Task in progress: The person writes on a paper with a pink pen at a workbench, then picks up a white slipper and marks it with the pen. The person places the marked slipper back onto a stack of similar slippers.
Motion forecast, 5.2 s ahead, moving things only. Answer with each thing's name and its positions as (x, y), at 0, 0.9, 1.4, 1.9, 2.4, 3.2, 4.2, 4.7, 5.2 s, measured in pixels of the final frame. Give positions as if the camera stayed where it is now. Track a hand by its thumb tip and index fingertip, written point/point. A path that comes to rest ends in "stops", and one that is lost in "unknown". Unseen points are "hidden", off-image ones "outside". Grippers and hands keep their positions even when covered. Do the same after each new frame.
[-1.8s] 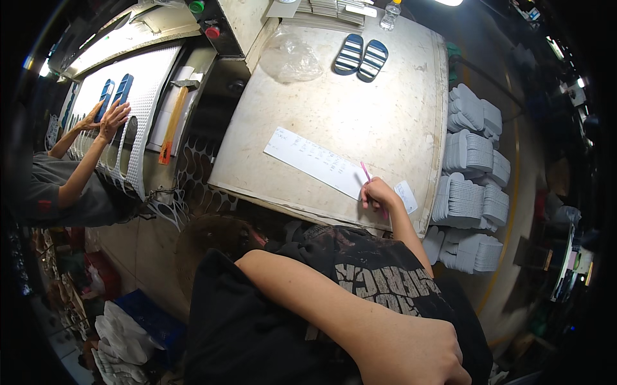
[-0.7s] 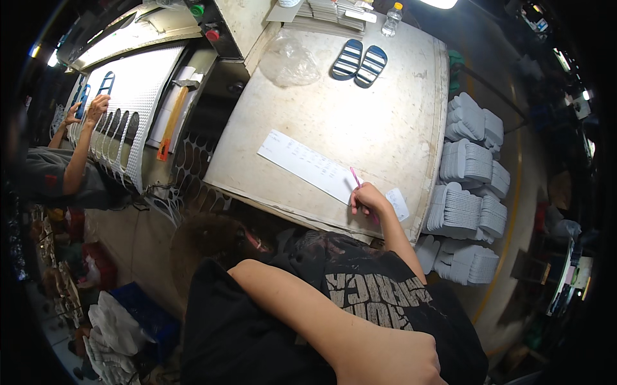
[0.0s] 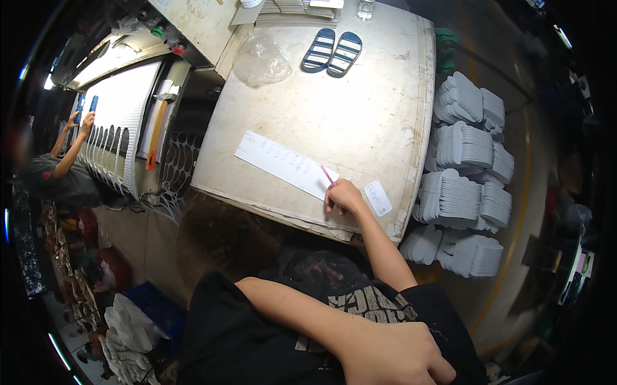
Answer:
pink pen: (332, 182) (349, 177) (349, 176) (349, 175) (360, 178) (324, 164) (314, 194) (304, 230) (299, 248)
long white paper strip: (285, 165) (285, 165) (285, 165) (285, 165) (285, 165) (274, 140) (280, 143) (260, 183) (236, 185)
small white tag: hidden hidden hidden hidden (287, 187) (253, 188) (253, 208) (252, 219) (251, 222)
left hand: outside (209, 380)/(241, 383) (180, 365)/outside (178, 366)/outside (279, 185)/(288, 179) (255, 187)/(251, 182) (253, 207)/(250, 204) (252, 217)/(248, 215) (251, 219)/(248, 217)
right hand: (334, 197)/(328, 204) (346, 194)/(339, 198) (347, 194)/(340, 199) (347, 194)/(340, 198) (353, 193)/(346, 191) (318, 170)/(320, 164) (303, 195)/(303, 189) (291, 224)/(289, 217) (289, 245)/(287, 240)

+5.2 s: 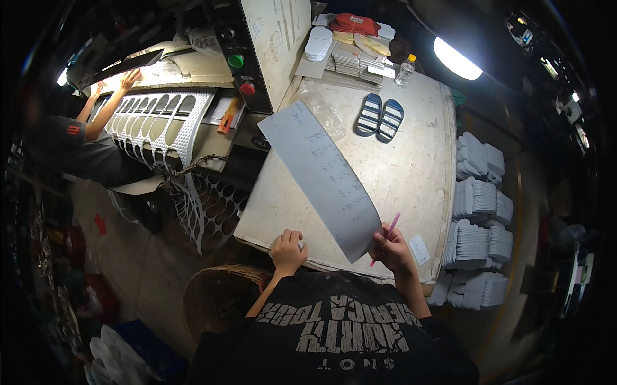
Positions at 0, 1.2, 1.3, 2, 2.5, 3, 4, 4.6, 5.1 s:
pink pen: (386, 239) (384, 207) (385, 202) (341, 79) outside outside outside (407, 211) (403, 210)
long white paper strip: (325, 179) (315, 199) (311, 180) (232, 24) outside outside outside outside outside
small white tag: (419, 249) (419, 249) (419, 249) (419, 249) (419, 249) (419, 249) (419, 249) (419, 249) (405, 226)
small white tag: (301, 245) (290, 227) (291, 234) (276, 154) (225, 35) (239, 4) hidden hidden hidden
left hand: (301, 243)/(299, 239) (296, 222)/(298, 224) (298, 231)/(296, 231) (283, 151)/(282, 131) outside/(220, 3) outside outside (309, 198)/(310, 199) (321, 192)/(321, 189)
right hand: (378, 234)/(370, 236) (374, 216)/(377, 214) (373, 206)/(372, 200) (335, 75)/(333, 74) outside outside outside (399, 219)/(418, 212) (391, 219)/(408, 213)

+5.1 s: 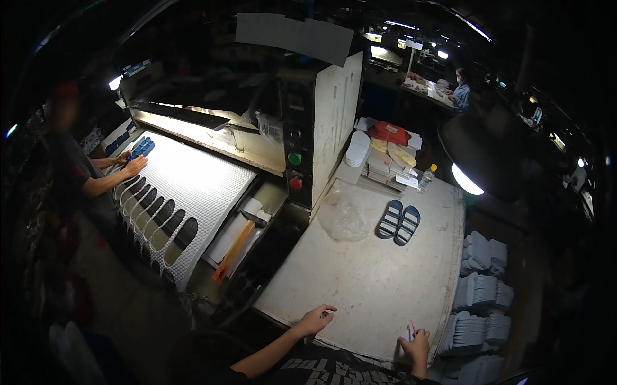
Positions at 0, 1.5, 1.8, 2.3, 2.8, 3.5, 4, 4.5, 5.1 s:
pink pen: (413, 331) (405, 366) (404, 370) (408, 367) (408, 364) (411, 352) (421, 328) (427, 314) (427, 314)
small white tag: (410, 335) (399, 368) (397, 371) (400, 368) (399, 366) (404, 360) (412, 347) (417, 338) (417, 339)
small white tag: hidden (296, 372) (293, 377) (297, 377) (297, 374) (303, 361) (320, 337) (330, 321) (330, 321)
left hand: (333, 317)/(333, 312) (305, 374)/(296, 370) (303, 379)/(295, 375) (307, 378)/(298, 375) (308, 376)/(299, 372) (313, 362)/(304, 359) (329, 337)/(320, 336) (338, 321)/(328, 320) (339, 320)/(329, 320)
right hand: (400, 340)/(417, 333) (395, 373)/(408, 368) (395, 377)/(408, 372) (398, 375)/(410, 370) (399, 372)/(411, 368) (403, 360)/(414, 357) (415, 336)/(425, 335) (420, 321)/(429, 321) (420, 321)/(430, 320)

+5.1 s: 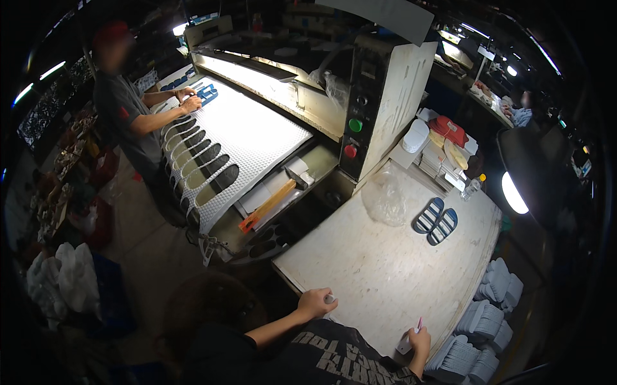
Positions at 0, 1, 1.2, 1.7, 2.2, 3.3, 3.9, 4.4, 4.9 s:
pink pen: (419, 325) (419, 325) (420, 326) (406, 346) (398, 383) outside outside hidden hidden
small white tag: (405, 344) (404, 344) (404, 345) (386, 361) outside outside outside hidden hidden
small white tag: (330, 298) (330, 299) (329, 299) (295, 336) (286, 335) hidden outside hidden hidden
left hand: (337, 300)/(329, 297) (337, 300)/(329, 298) (336, 302)/(328, 299) (311, 318)/(303, 316) (304, 322)/(298, 320) (362, 375)/(359, 373) outside outside outside
right hand: (411, 329)/(420, 332) (412, 329)/(420, 332) (411, 330)/(419, 333) (401, 348)/(407, 353) (394, 384)/(392, 384) outside outside outside outside

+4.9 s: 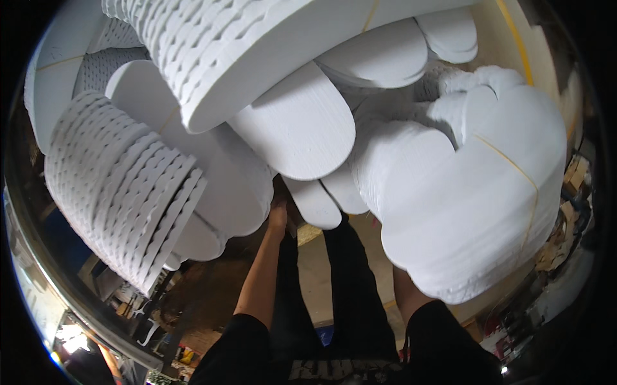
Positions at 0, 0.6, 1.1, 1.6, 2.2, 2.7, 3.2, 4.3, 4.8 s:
small white tag: hidden hidden hidden (241, 383) outside hidden hidden hidden (218, 357)
bundle of white slipper soles: (312, 201) (315, 201) (301, 272) outside outside outside (70, 225) (106, 214) (106, 214)
bundle of white slipper soles: (345, 191) (348, 197) (338, 268) hidden hidden hidden hidden hidden hidden
left hand: (281, 199)/(282, 196) (300, 189)/(300, 183) (280, 244)/(288, 234) (243, 383)/(250, 353) outside/(216, 356) (152, 373)/(202, 326) (68, 225)/(101, 199) unknown
right hand: (385, 198)/(388, 190) (363, 192)/(358, 187) (362, 240)/(353, 231) unknown

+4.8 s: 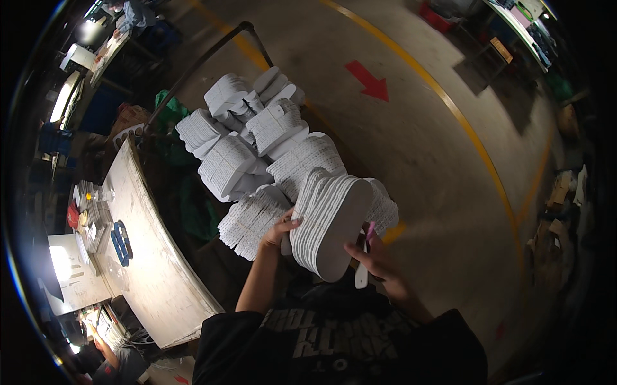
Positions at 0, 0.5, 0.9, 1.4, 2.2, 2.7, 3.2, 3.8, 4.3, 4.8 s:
pink pen: (370, 234) (335, 212) (361, 178) (325, 158) (349, 233) (356, 233) (367, 234) (383, 222) (348, 242) (364, 263)
small white tag: (362, 273) (325, 229) (355, 169) (302, 176) (306, 172) (306, 172) (306, 172) (286, 183) (335, 292) (341, 323)
bundle of white slipper soles: (330, 224) (305, 165) (300, 161) stops
left hand: (297, 223)/(305, 205) (280, 170)/(281, 151) (274, 190)/(271, 179) (278, 248)/(277, 241) (292, 317)/(292, 314) (293, 316)/(294, 313) (288, 206)/(283, 197) (284, 184)/(276, 182) (319, 294)/(322, 281) (326, 319)/(333, 311)
right hand: (348, 247)/(352, 219) (325, 200)/(323, 205) (346, 173)/(349, 171) (319, 166)/(321, 163) (343, 237)/(344, 238) (339, 246)/(353, 255) (363, 214)/(350, 228) (383, 208)/(370, 222) (314, 259)/(319, 273) (350, 258)/(343, 275)

